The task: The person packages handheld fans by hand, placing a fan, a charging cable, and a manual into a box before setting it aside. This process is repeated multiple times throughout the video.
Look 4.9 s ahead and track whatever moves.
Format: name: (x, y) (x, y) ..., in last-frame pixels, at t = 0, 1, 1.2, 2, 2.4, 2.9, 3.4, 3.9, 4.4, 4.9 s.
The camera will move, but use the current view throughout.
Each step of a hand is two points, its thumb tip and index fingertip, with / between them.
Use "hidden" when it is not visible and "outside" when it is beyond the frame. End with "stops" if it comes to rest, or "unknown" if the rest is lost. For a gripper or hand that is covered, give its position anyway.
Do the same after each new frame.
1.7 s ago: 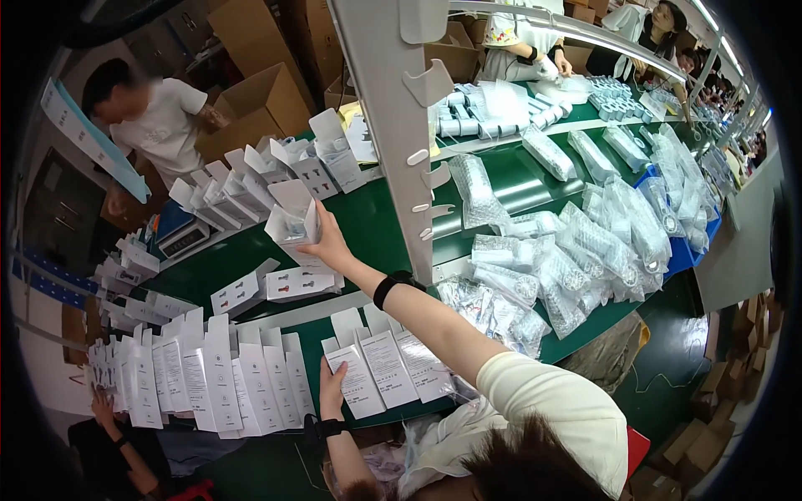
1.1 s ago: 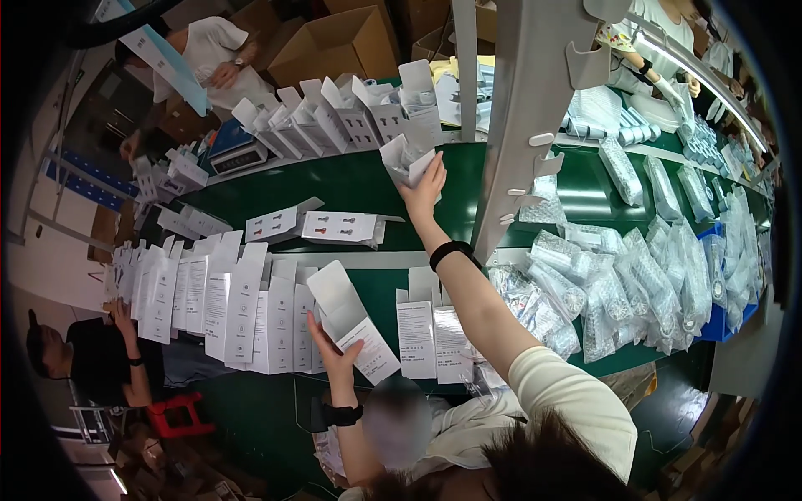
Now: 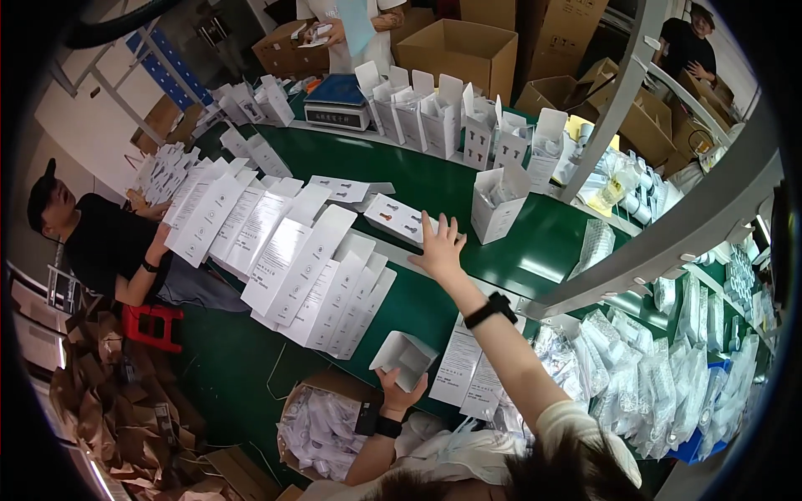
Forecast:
white fan box: (399, 219) (402, 185) (394, 197) stops
white fan box: (403, 359) (405, 361) (398, 349) (482, 349) (489, 406) (487, 365) (481, 375) (478, 346) (481, 354) (478, 333)
bubble-wrapped handheld fan: hidden hidden hidden (605, 284) (567, 394) (674, 489) (563, 385) (491, 357) (487, 365) (489, 313)
bagged charging cable and manual: hidden hidden hidden hidden hidden hidden hidden hidden (563, 333) (474, 352)
left hand: (424, 375)/(403, 367) (423, 378)/(400, 369) (413, 368)/(387, 353) (484, 378)/(462, 330) (500, 411)/(507, 369) (483, 398)/(483, 350) (477, 396)/(484, 371) (475, 376)/(456, 342) (468, 363)/(461, 356) (463, 339)/(456, 336)
right hand: (419, 250)/(430, 216) (364, 233)/(356, 214) (502, 391)/(488, 376) (637, 270)/(624, 259) (583, 396)/(624, 389) unknown

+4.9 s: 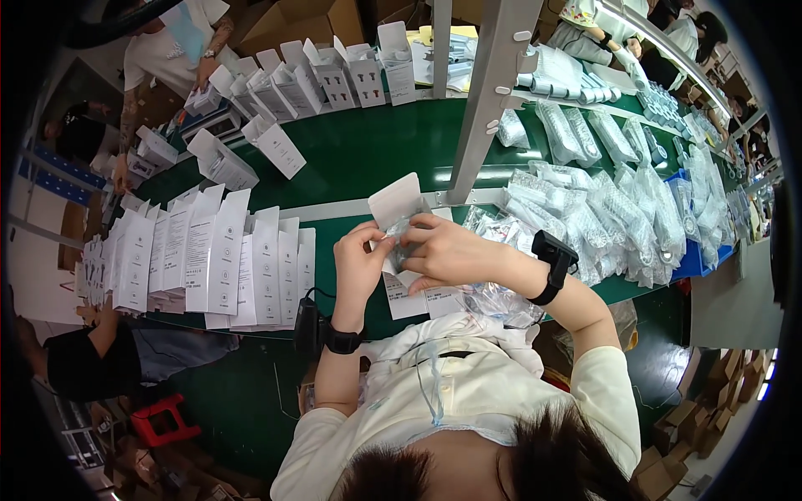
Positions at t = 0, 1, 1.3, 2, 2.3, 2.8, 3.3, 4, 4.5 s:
white fan box: (401, 232) (350, 131) stops
white fan box: (403, 298) (369, 256) (371, 224) (411, 213) (394, 239) (347, 222) (350, 233) (379, 129) (318, 127)
white fan box: (442, 298) (442, 298) (442, 298) (442, 298) (442, 298) (442, 298) (442, 298) (442, 298) (420, 267)
bubble-wrapped handheld fan: (386, 197) (345, 121) (345, 121) (345, 121) (345, 121) (345, 121) (345, 121) hidden hidden
bubble-wrapped handheld fan: hidden hidden hidden (526, 185) (396, 196) (346, 223) (361, 193) (384, 151) (378, 125)
bagged charging cable and manual: hidden hidden hidden hidden hidden (493, 225) (361, 236) hidden hidden
left hand: (388, 242)/(381, 243) (377, 260)/(343, 241) (381, 243)/(340, 210) (418, 251)/(389, 217) (414, 252)/(370, 232) (360, 256)/(320, 239) (348, 250)/(343, 245) (323, 236)/(306, 225) (415, 265)/(402, 249)
right hand: (420, 281)/(406, 267) (456, 225)/(455, 226) (490, 117)/(500, 108) (540, 168)/(555, 152) (413, 213)/(435, 171) (501, 234)/(494, 220) (374, 229)/(370, 212) (382, 184)/(399, 139) (399, 210)/(409, 178)

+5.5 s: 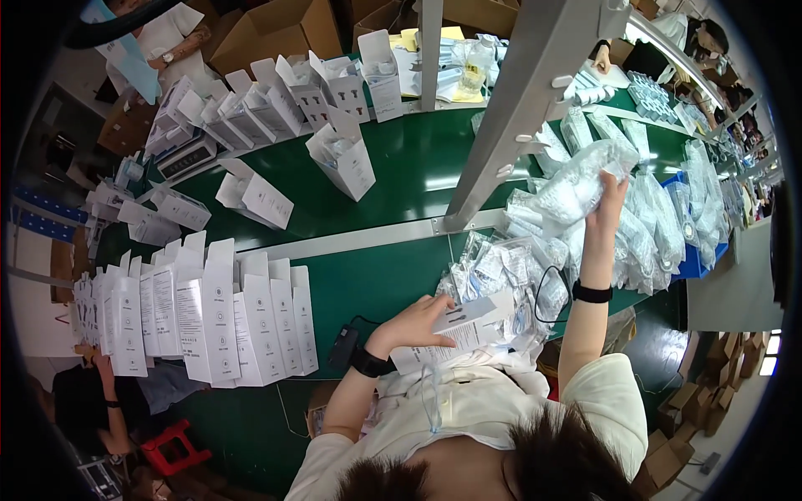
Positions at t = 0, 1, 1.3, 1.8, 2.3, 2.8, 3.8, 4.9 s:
white fan box: (454, 331) (391, 292) (393, 292) (370, 296) (376, 294) (364, 290) (257, 168) (257, 168)
white fan box: hidden hidden hidden hidden hidden (223, 311) (210, 305) (372, 292)
bubble-wrapped handheld fan: (579, 185) (435, 240) (416, 255) (370, 303) (375, 295) (368, 292) (293, 139) (293, 139)
bubble-wrapped handheld fan: hidden (469, 180) (469, 180) (469, 180) (469, 180) (469, 180) (469, 180) (388, 151)
bagged charging cable and manual: hidden hidden hidden (498, 258) (506, 254) (404, 306) hidden hidden
left hand: (450, 340)/(454, 308) (417, 298)/(369, 270) (417, 302)/(378, 287) (389, 315)/(346, 302) (364, 298)/(355, 299) (357, 290)/(345, 293) (225, 337)/(184, 318) (373, 287)/(353, 262)
right hand: (594, 167)/(605, 153) (460, 232)/(480, 216) (420, 271)/(450, 251) (517, 269)/(508, 242) (515, 259)/(514, 245) (428, 294)/(427, 286) (390, 326)/(377, 277) (397, 165)/(412, 131)

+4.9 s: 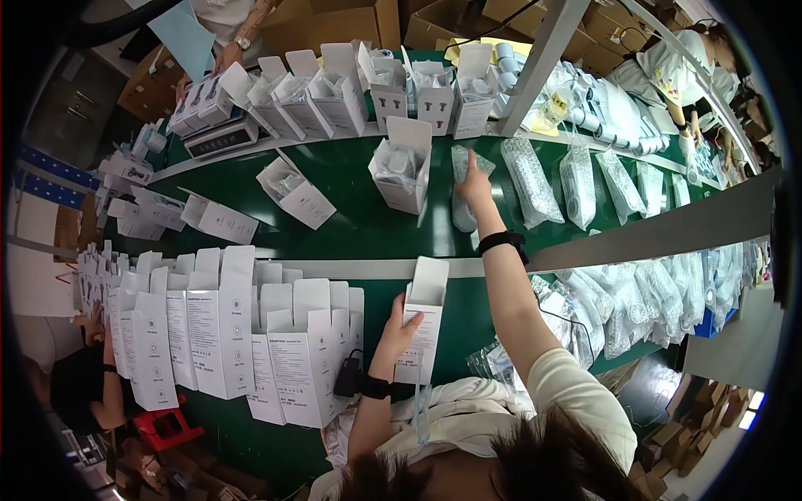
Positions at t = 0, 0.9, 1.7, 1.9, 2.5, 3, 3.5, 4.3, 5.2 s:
white fan box: (421, 323) (432, 298) (437, 303) (435, 303) (438, 292) (439, 300) (442, 294) (322, 201) (322, 201)
bubble-wrapped handheld fan: (469, 188) (445, 334) (444, 324) (439, 321) (434, 299) (433, 298) (440, 286) (336, 194) hidden
bubble-wrapped handheld fan: (531, 182) (531, 182) (531, 182) (531, 182) (531, 182) (531, 182) (531, 182) (531, 182) (501, 312)
bubble-wrapped handheld fan: (578, 184) (578, 184) (578, 184) (578, 184) (578, 184) (578, 184) (578, 184) (485, 178) (564, 308)
bagged charging cable and manual: hidden (529, 313) (447, 295) (440, 290) (473, 277) (436, 294) hidden hidden hidden
left hand: (425, 320)/(403, 290) (445, 323)/(407, 315) (418, 297)/(408, 299) (418, 297)/(410, 298) (416, 284)/(412, 283) (413, 282)/(415, 278) (436, 307)/(408, 273) (395, 221)/(351, 227) (486, 326)/(476, 306)
right hand: (455, 189)/(472, 154) (519, 313)/(527, 292) (467, 304)/(441, 288) (460, 298)/(437, 289) (481, 292)/(460, 277) (444, 310)/(429, 303) (448, 318)/(442, 288) (476, 187)/(485, 159) (562, 249)/(577, 217)

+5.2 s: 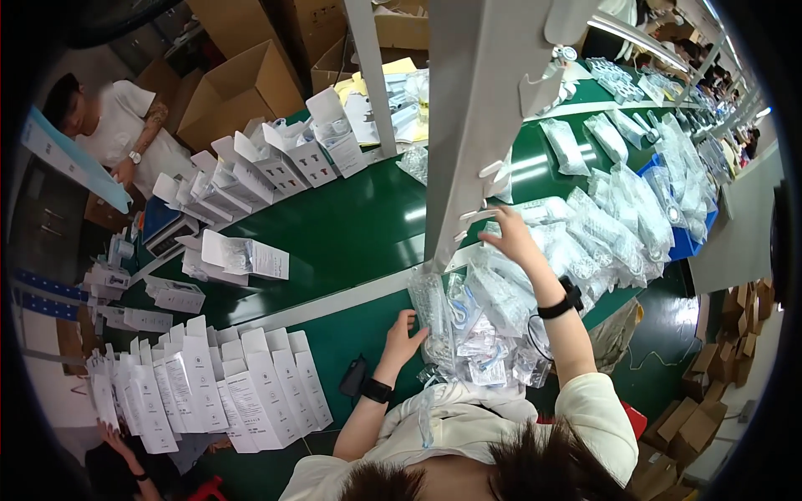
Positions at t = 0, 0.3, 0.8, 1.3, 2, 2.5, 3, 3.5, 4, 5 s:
white fan box: (261, 398) (261, 398) (257, 391) (365, 352) (364, 326) (376, 334) (390, 333) (357, 352) (351, 351) (297, 222)
white fan box: hidden hidden hidden (274, 419) (274, 419) (274, 419) (274, 419) (274, 419) (274, 419) (298, 322)
bubble-wrapped handheld fan: (431, 316) (431, 314) (431, 314) (431, 314) (440, 310) (384, 308) (398, 330) (361, 357) (335, 313) (290, 223)
bubble-wrapped handheld fan: (415, 164) (429, 176) (547, 247) hidden hidden hidden hidden hidden hidden hidden
bagged charging cable and manual: hidden hidden hidden hidden hidden hidden hidden (447, 293) (361, 355) hidden
left hand: (430, 333)/(416, 316) (363, 345)/(349, 333) (276, 388)/(238, 378) (385, 395)/(329, 368) (383, 343)/(347, 314) (404, 343)/(362, 333) (405, 354)/(375, 344) (370, 367)/(359, 356) (356, 350)/(349, 350) (370, 354)/(356, 331)
right hand: (480, 239)/(486, 203) (441, 195)/(436, 166) (553, 269)/(557, 239) (379, 371)/(389, 304) (444, 291)/(443, 262) (390, 314)/(401, 293) (427, 311)/(423, 302) (450, 306)/(443, 277) (368, 375)/(361, 369) (313, 243)/(319, 189)

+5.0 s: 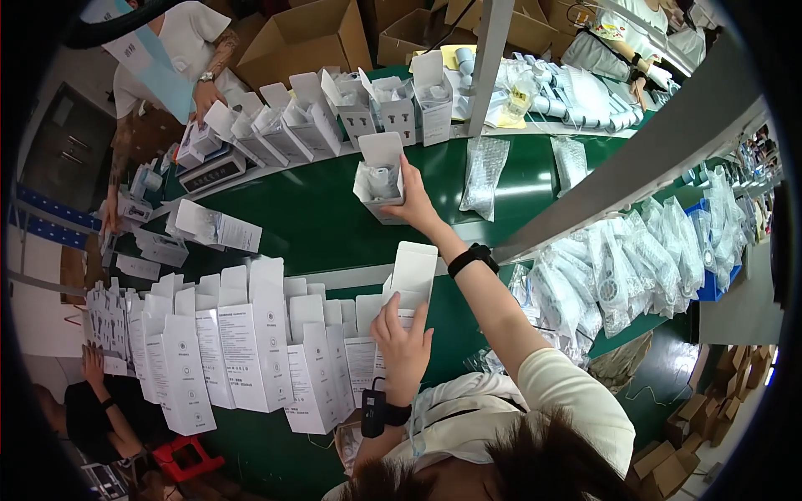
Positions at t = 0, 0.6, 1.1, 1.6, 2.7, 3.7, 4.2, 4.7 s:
white fan box: (381, 182) (358, 189) stops
white fan box: (406, 294) (405, 296) (470, 314) (476, 323) (437, 359) (423, 352) (422, 347) (412, 277)
white fan box: (363, 351) (363, 351) (363, 351) (363, 351) (363, 351) (363, 351) (365, 341) (383, 355)
bubble-wrapped handheld fan: (380, 180) (352, 189) (352, 189) (352, 189) (352, 189) (352, 189) (352, 189) hidden
bubble-wrapped handheld fan: (484, 177) (459, 181) (487, 299) (499, 283) (425, 324) (421, 318) (424, 316) (413, 259)
bagged charging cable and manual: hidden hidden hidden hidden (483, 327) (429, 336) hidden hidden
left hand: (430, 333)/(423, 307) (417, 319)/(400, 295) (455, 327)/(422, 292) (467, 323)/(444, 298) (409, 318)/(407, 312) (408, 316)/(405, 310) (379, 355)/(362, 336) (394, 347)/(360, 319)
right hand: (380, 208)/(398, 152) (454, 184)/(474, 150) (487, 306)/(496, 254) (503, 286)/(541, 254) (483, 328)/(488, 299) (444, 346)/(434, 333) (444, 349)/(437, 329) (423, 292)/(436, 231)

